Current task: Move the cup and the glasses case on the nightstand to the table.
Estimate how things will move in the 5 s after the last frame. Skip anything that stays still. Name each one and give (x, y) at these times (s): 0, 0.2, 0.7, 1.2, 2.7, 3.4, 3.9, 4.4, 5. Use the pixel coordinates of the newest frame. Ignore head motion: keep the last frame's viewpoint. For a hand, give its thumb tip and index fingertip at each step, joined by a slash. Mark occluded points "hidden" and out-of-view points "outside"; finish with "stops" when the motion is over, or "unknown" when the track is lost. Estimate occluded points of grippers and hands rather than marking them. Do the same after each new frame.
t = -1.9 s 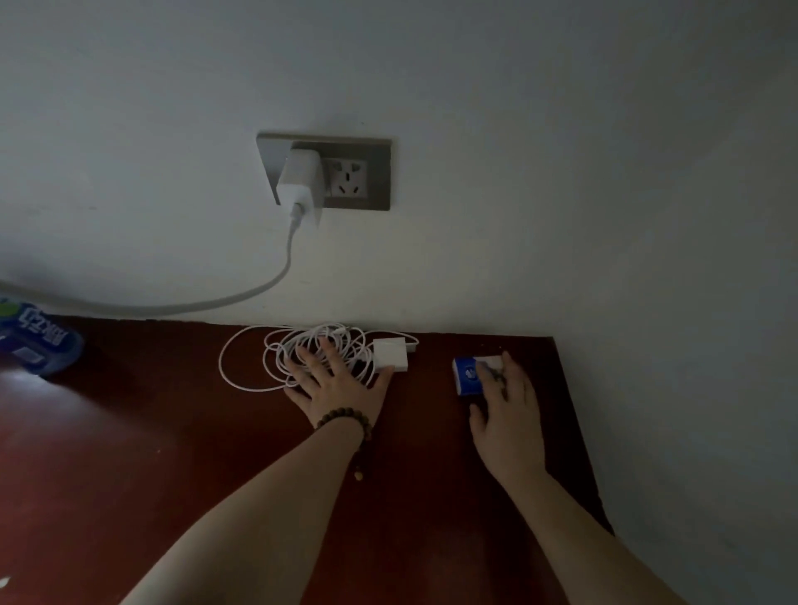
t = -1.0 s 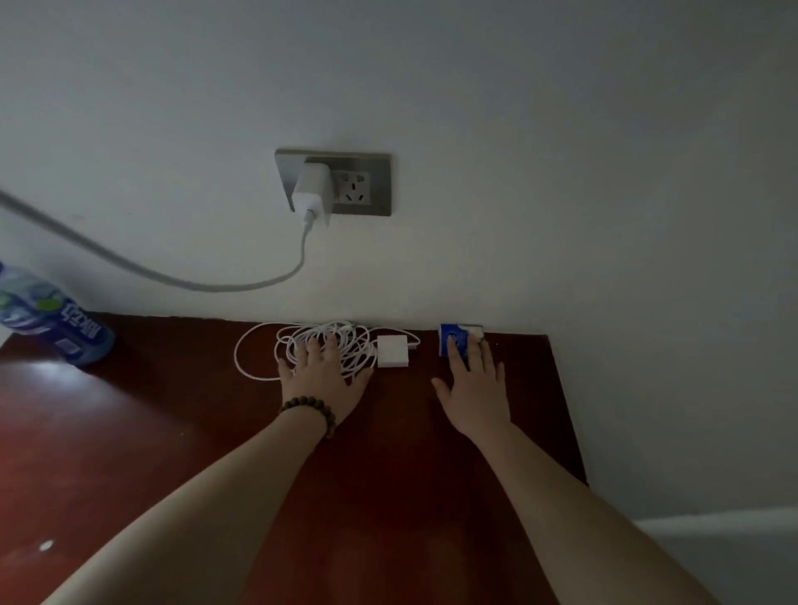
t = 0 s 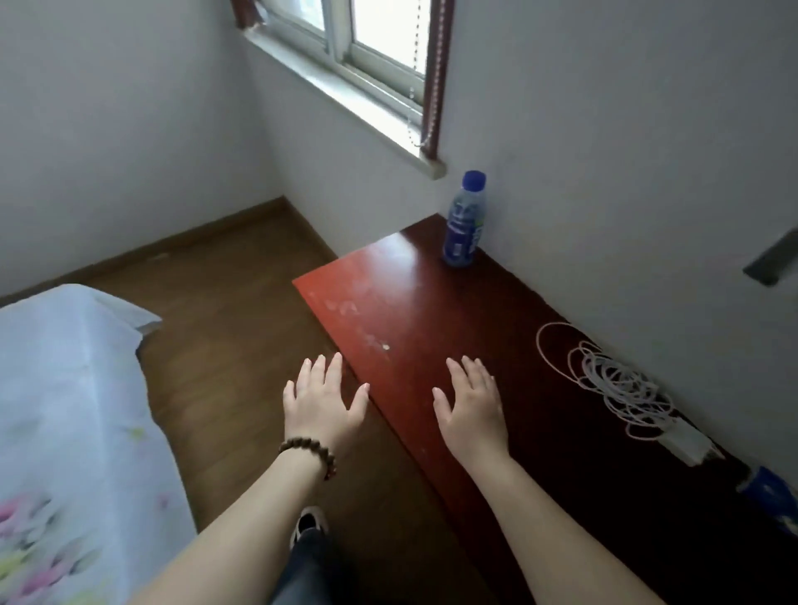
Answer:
left hand: (364, 381)/(334, 350) (271, 371)/(242, 352) (104, 311)/(75, 305) (82, 234)/(60, 235) outside outside outside outside unknown
right hand: (437, 385)/(451, 355) (350, 359)/(361, 330) (184, 285)/(193, 266) (149, 212)/(156, 204) outside outside outside outside unknown

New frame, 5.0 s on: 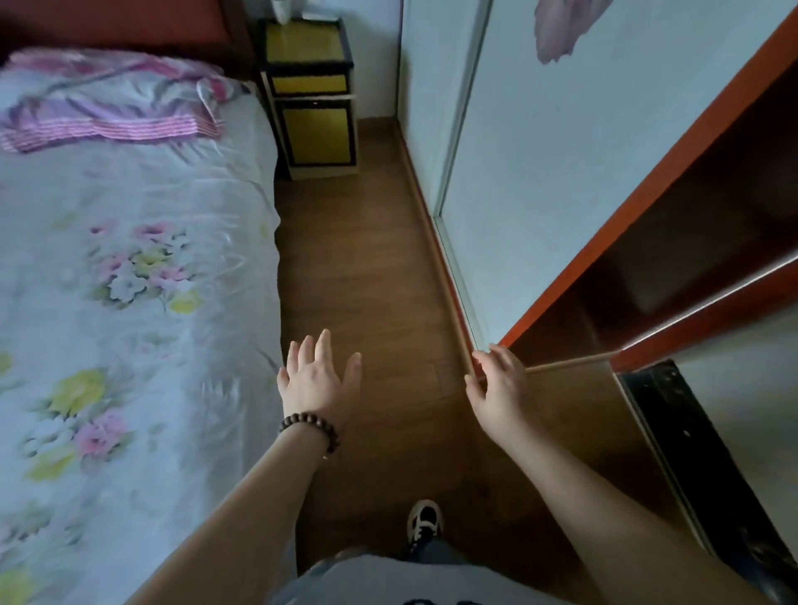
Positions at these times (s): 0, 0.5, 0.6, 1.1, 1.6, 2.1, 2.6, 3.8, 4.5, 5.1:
white cup with handle: (282, 10) (282, 10) (282, 10) (282, 10) (282, 10) (282, 10) (282, 10) (272, 1) outside (205, 40)
pale green glasses case: (319, 16) (319, 16) (319, 16) (319, 16) (319, 16) (319, 16) (319, 16) (310, 2) outside (203, 15)
left hand: (352, 351)/(322, 328) (324, 218)/(298, 211) (308, 182)/(284, 176) (265, 69)/(245, 66) (269, 8)/(252, 9) outside (287, 5)/(281, 8) outside/(271, 5) outside (220, 35)/(233, 45)
right hand: (468, 377)/(475, 355) (404, 224)/(408, 213) (384, 192)/(389, 182) (338, 70)/(343, 64) (322, 6)/(325, 1) outside (317, 10)/(322, 11) (307, 3)/outside outside (218, 15)/(191, 5)

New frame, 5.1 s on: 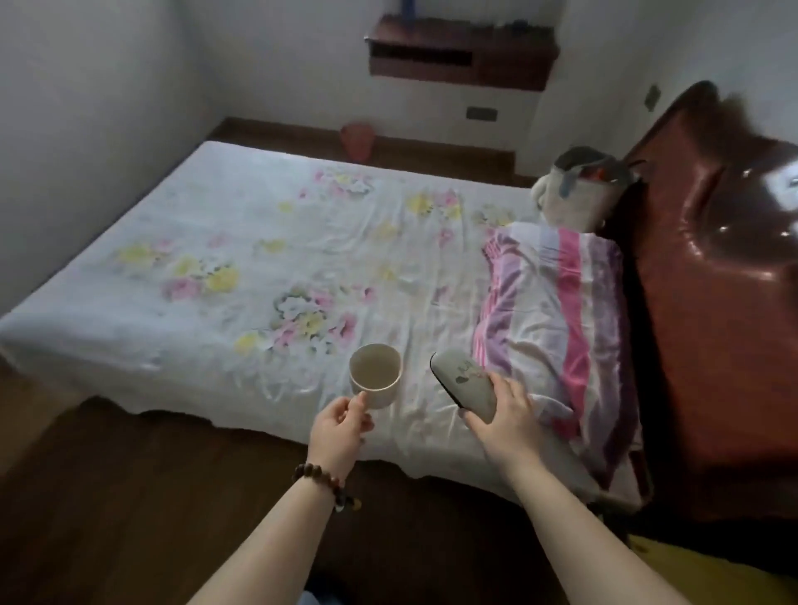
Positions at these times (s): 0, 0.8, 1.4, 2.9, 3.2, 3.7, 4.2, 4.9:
white cup with handle: (375, 374) outside outside outside outside (27, 13) (117, 7) outside
pale green glasses case: (466, 385) outside outside outside outside (51, 22) (130, 14) (238, 2)
left hand: (361, 393)/(368, 414) outside outside outside outside (16, 12)/(21, 24) (105, 4)/(109, 16) outside/(227, 1)
right hand: (462, 409)/(488, 371) outside outside outside outside (50, 33)/(64, 18) (128, 23)/(140, 12) (234, 10)/(246, 1)

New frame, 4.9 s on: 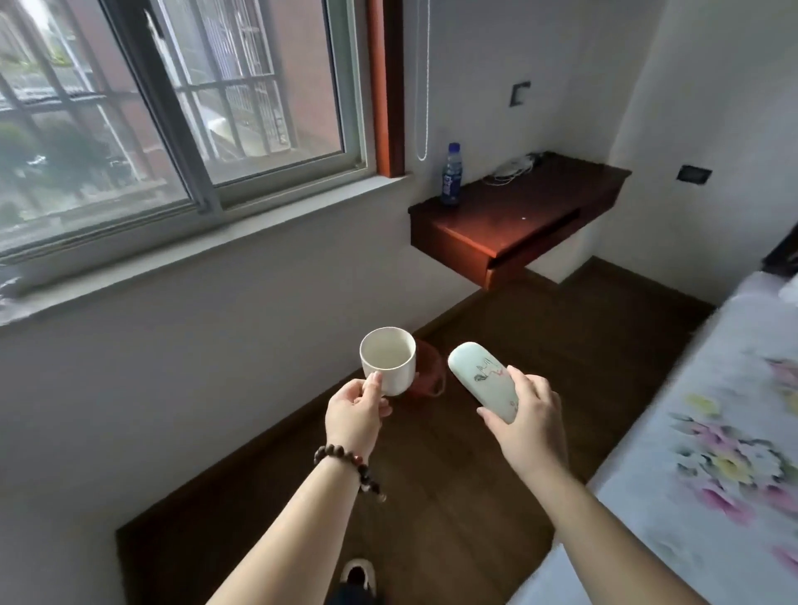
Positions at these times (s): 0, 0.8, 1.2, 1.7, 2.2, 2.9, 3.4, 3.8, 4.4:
white cup with handle: (388, 359) (493, 195) (576, 169) (554, 152) (504, 158) (488, 170) (489, 167) (493, 166) (533, 144)
pale green glasses case: (486, 380) (562, 270) (627, 233) (595, 189) (508, 174) (470, 189) stops
left hand: (375, 373)/(384, 396) (484, 212)/(486, 225) (561, 185)/(562, 196) (541, 168)/(543, 178) (495, 175)/(499, 183) (485, 187)/(491, 195) (485, 185)/(491, 191) (489, 183)/(494, 190) (524, 160)/(528, 168)
right hand: (481, 406)/(511, 365) (547, 275)/(578, 261) (617, 236)/(644, 223) (594, 190)/(607, 175) (516, 173)/(515, 159) (479, 186)/(467, 174) (471, 182)/(461, 179) (477, 183)/(466, 177) (549, 157)/(547, 151)

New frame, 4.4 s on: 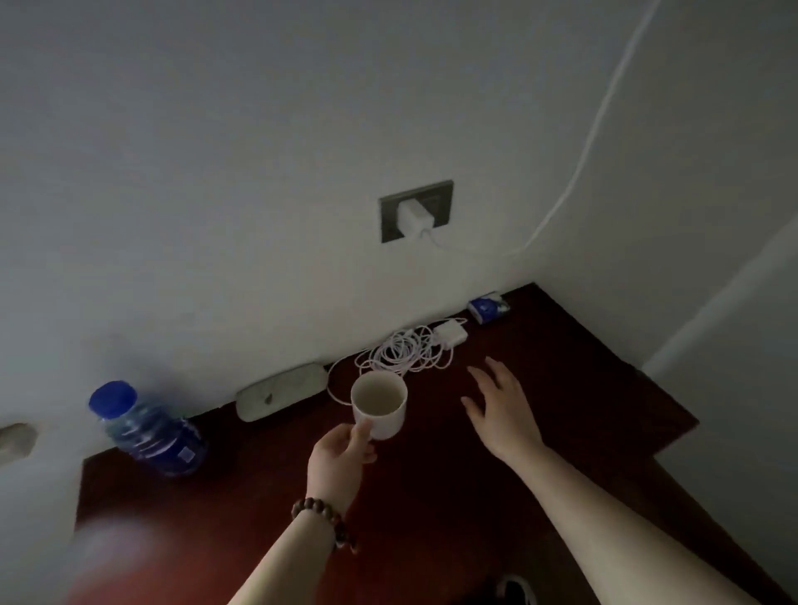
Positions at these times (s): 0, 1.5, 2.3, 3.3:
white cup with handle: (379, 403) (568, 304) (559, 271) (559, 271)
left hand: (367, 420)/(374, 443) (581, 332)/(522, 294) (574, 307)/(512, 279) (565, 292)/(515, 277)
right hand: (464, 394)/(471, 362) (579, 391)/(579, 365) (581, 387)/(578, 376) (581, 389)/(579, 370)

